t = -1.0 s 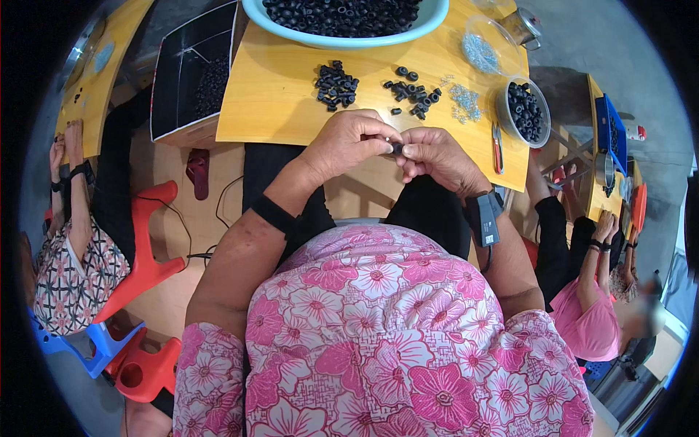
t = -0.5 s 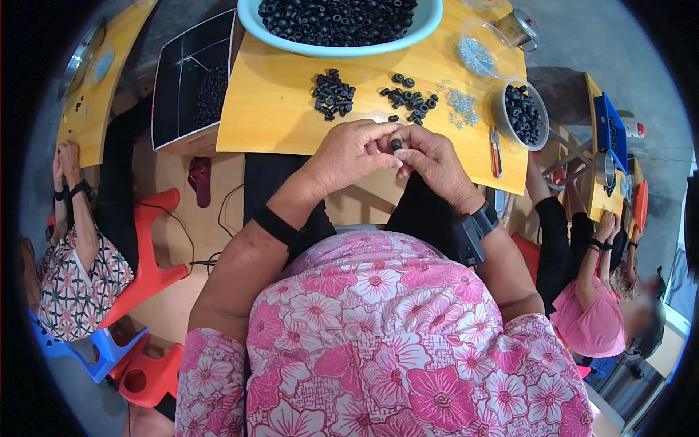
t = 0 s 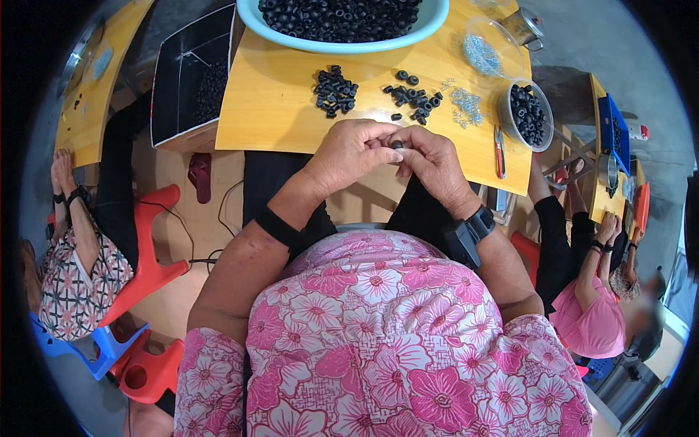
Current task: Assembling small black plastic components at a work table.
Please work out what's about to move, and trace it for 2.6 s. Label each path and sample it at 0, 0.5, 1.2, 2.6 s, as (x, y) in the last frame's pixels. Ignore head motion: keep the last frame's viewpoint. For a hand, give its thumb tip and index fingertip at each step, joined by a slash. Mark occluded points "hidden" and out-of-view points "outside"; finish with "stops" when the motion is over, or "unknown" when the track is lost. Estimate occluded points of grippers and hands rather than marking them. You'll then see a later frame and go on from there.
small black plastic cap: (398, 145) (464, 123) hidden hidden
left hand: (394, 157)/(398, 137) (378, 158)/(390, 129) (383, 152)/(396, 130) (385, 142)/(387, 141)
right hand: (399, 152)/(392, 144) (455, 129)/(460, 121) (447, 114)/(448, 94) (416, 145)/(416, 135)

